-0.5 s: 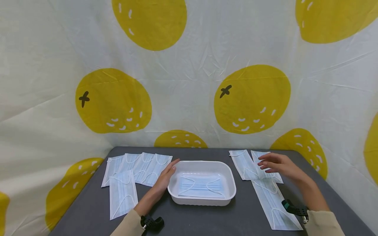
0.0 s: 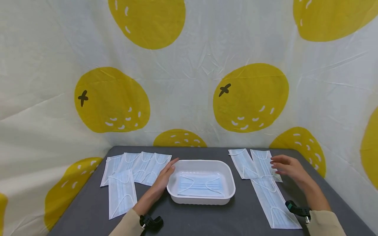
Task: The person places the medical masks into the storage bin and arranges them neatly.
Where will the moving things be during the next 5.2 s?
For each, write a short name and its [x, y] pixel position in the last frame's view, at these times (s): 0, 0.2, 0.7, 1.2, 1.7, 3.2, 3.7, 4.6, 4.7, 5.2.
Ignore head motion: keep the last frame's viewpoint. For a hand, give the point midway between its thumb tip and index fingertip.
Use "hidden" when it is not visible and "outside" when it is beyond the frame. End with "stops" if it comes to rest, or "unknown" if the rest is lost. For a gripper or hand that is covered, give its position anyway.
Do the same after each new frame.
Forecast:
light blue medical mask: [265, 165] [265, 165] [265, 165] [266, 165] [271, 165] [281, 164] [282, 158] [283, 152] [283, 152] [277, 150]
right hand: [276, 162] [280, 164] [280, 170] [280, 172] [283, 171] [293, 163] [292, 158] [291, 151] [290, 150] [284, 147]

